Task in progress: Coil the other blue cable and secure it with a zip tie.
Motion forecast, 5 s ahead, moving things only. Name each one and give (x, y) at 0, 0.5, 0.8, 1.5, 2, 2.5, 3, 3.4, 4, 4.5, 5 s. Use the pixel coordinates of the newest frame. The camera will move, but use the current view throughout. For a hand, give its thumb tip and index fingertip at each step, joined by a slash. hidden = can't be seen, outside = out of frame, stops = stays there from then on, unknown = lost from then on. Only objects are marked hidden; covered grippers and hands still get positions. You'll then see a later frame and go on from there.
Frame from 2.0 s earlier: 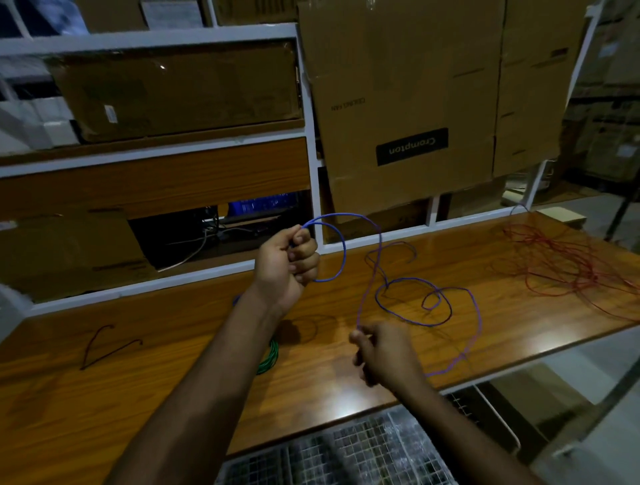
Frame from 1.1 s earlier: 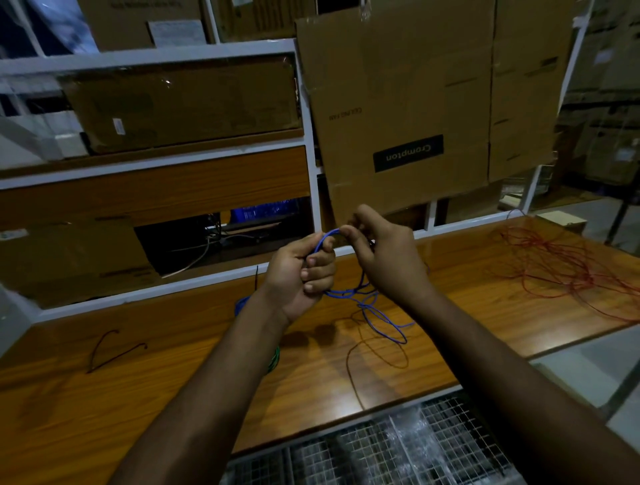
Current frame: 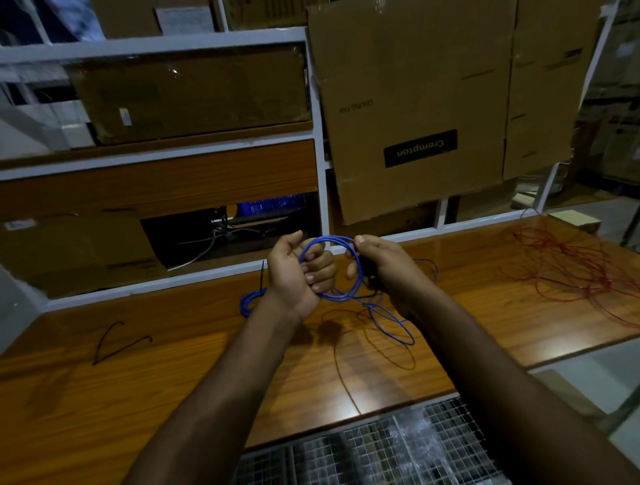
blue cable: (332, 269) (332, 270) (327, 269) (305, 235) (330, 247) (335, 257) (313, 253) (323, 264) (328, 269) (306, 242) (320, 240)
left hand: (303, 233)/(307, 258) (314, 243)/(310, 259) (307, 239)/(299, 256) (279, 213)/(279, 230) (306, 218)/(310, 236) (318, 222)/(323, 244) (289, 222)/(287, 244) (309, 237)/(308, 250) (311, 236)/(306, 255) (276, 215)/(276, 233) (300, 216)/(307, 226)
right hand: (359, 235)/(345, 255) (351, 239)/(337, 259) (351, 298)/(353, 307) (318, 350)/(316, 354) (348, 207)/(343, 205) (374, 203)/(370, 211) (362, 234)/(357, 245) (366, 225)/(361, 232) (357, 217)/(358, 223) (385, 296)/(371, 287) (340, 302)/(325, 290)

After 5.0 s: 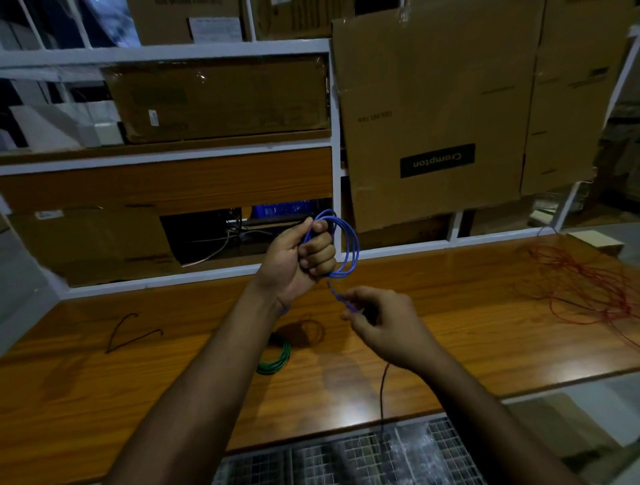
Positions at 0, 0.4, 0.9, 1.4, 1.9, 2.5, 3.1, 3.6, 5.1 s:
blue cable: (333, 246) (328, 260) (359, 273) (338, 245) (334, 242) (348, 257) (326, 240) (335, 242) (338, 271)
left hand: (314, 221)/(322, 231) (325, 227)/(340, 245) (338, 223)/(339, 251) (311, 213)/(309, 231) (311, 216)/(313, 233) (321, 218)/(327, 244) (292, 212)/(296, 233) (305, 213)/(315, 239) (323, 235)/(313, 257)
right hand: (349, 308)/(335, 296) (337, 261)/(327, 247) (336, 215)/(341, 244) (393, 336)/(382, 329) (341, 345)/(327, 349) (354, 212)/(368, 229) (380, 311)/(373, 313) (360, 325)/(309, 261) (396, 245)/(391, 259)

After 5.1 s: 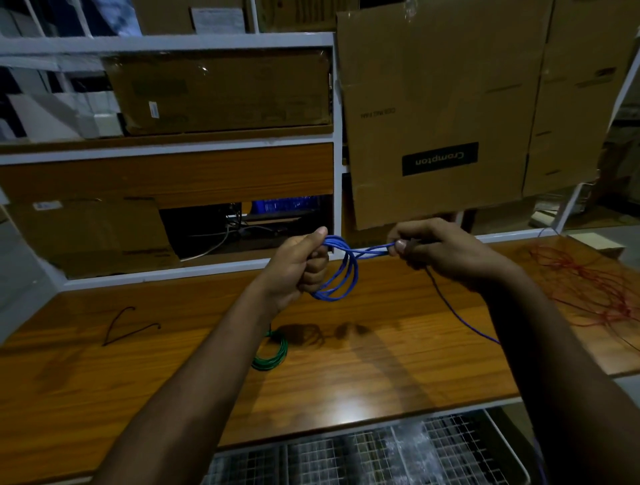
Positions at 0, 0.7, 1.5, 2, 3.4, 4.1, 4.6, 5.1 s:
blue cable: (338, 268) (341, 272) (315, 245) (327, 263) (351, 272) (308, 226) (339, 274) (356, 273)
left hand: (323, 231)/(313, 253) (332, 235)/(323, 258) (286, 215)/(289, 240) (309, 223)/(312, 250) (323, 230)/(327, 257) (272, 198)/(279, 222) (324, 227)/(330, 255) (334, 228)/(336, 258)
right hand: (397, 243)/(392, 257) (374, 282)/(372, 295) (389, 319)/(381, 315) (344, 260)/(319, 256) (362, 227)/(360, 261) (359, 335)/(360, 336) (338, 239)/(338, 242) (371, 226)/(364, 252)

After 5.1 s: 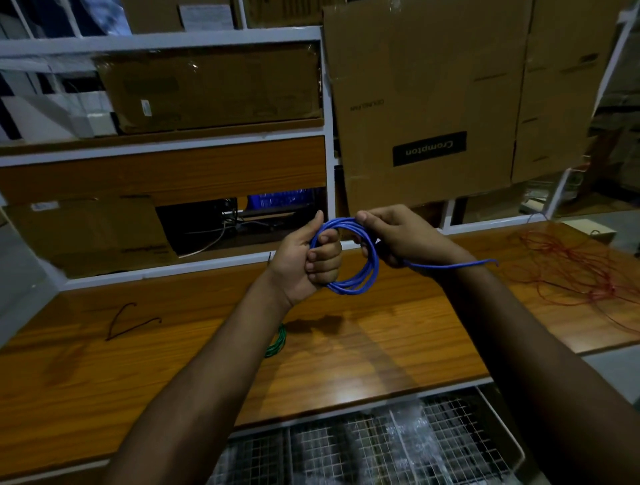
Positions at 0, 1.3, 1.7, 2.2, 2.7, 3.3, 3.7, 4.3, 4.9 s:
blue cable: (346, 256) (318, 236) (309, 231) (318, 242) (315, 234) (326, 235) (330, 238) (323, 231) (336, 247)
left hand: (324, 215)/(326, 242) (286, 209)/(288, 228) (274, 210)/(280, 226) (286, 219)/(292, 236) (280, 211)/(287, 230) (288, 214)/(297, 232) (292, 218)/(299, 234) (284, 213)/(292, 229) (300, 224)/(312, 246)
right hand: (358, 211)/(353, 236) (382, 280)/(367, 272) (392, 268)/(388, 261) (435, 228)/(446, 212) (405, 265)/(403, 260) (355, 302)/(367, 281) (339, 309)/(341, 297) (373, 296)/(369, 280) (327, 294)/(324, 285)

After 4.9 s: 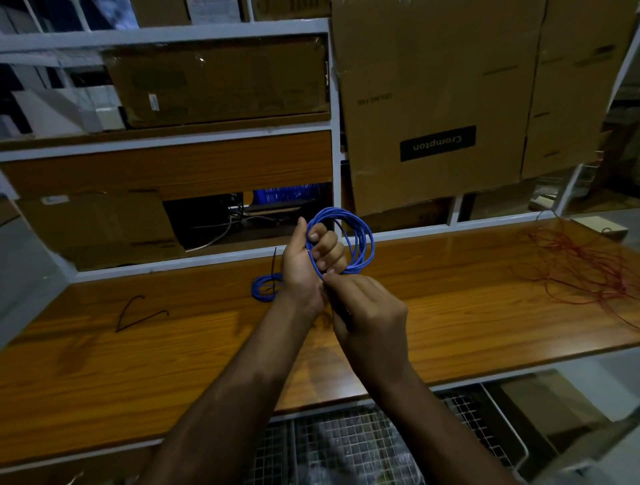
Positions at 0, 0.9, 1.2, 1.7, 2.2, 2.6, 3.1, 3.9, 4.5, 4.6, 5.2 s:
blue cable: (342, 242) (353, 237) (360, 252) (384, 280) (390, 361) (329, 402) (194, 423) (162, 363) (90, 341) (89, 339) (121, 335)
black zip tie: (143, 319) (143, 319) (143, 319) (143, 319) (143, 319) (143, 319) (143, 319) (143, 319) (156, 319) (158, 318) (183, 314)
left hand: (306, 219)/(318, 241) (317, 224)/(335, 246) (321, 229)/(336, 250) (350, 249)/(365, 271) (362, 306)/(377, 337) (311, 335)/(321, 374) (197, 363)/(188, 395) (165, 323)/(157, 342) (101, 309)/(83, 323) (102, 307)/(82, 321) (138, 298)/(120, 317)
right hand: (333, 289)/(330, 281) (331, 255)/(373, 241) (392, 240)/(393, 225) (408, 277)/(398, 283) (382, 321)/(369, 315) (318, 353)/(328, 367) (202, 366)/(207, 394) (170, 338)/(183, 340) (163, 314)/(171, 310) (176, 310)/(181, 309) (196, 297)/(199, 297)

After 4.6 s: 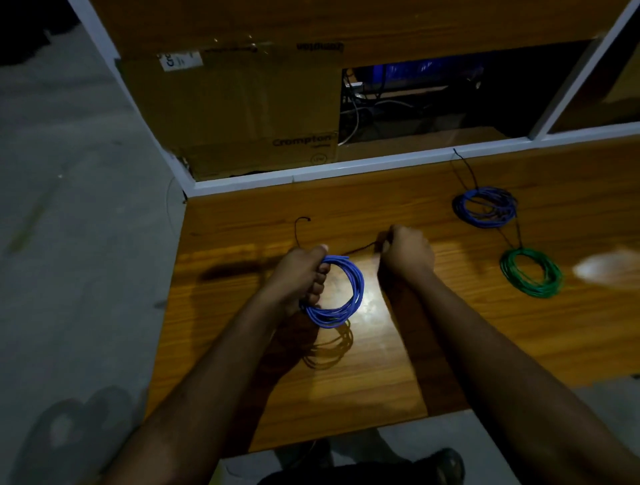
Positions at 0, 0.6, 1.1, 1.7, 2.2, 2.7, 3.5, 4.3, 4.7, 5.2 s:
blue cable: (334, 291) (412, 294) (453, 298) (480, 297) (503, 316) (502, 332) (499, 335) (502, 335) (500, 335) (464, 345)
black zip tie: (358, 250) (429, 252) (451, 275) (471, 285) (501, 291) (512, 281) (508, 283) (507, 290) (505, 263) (488, 291)
left hand: (325, 244)/(319, 267) (410, 238)/(408, 268) (456, 245)/(460, 253) (469, 247)/(474, 258) (483, 264)/(490, 270) (494, 277)/(501, 289) (497, 275)/(505, 290) (504, 279)/(512, 292) (486, 277)/(490, 292) (457, 290)/(462, 302)
right hand: (387, 241)/(389, 240) (448, 228)/(450, 229) (470, 233)/(462, 232) (482, 330)/(473, 302) (530, 297)/(546, 288) (534, 287)/(531, 281) (525, 283)/(524, 281) (506, 269)/(502, 282) (518, 233)/(517, 241) (503, 255)/(500, 262)

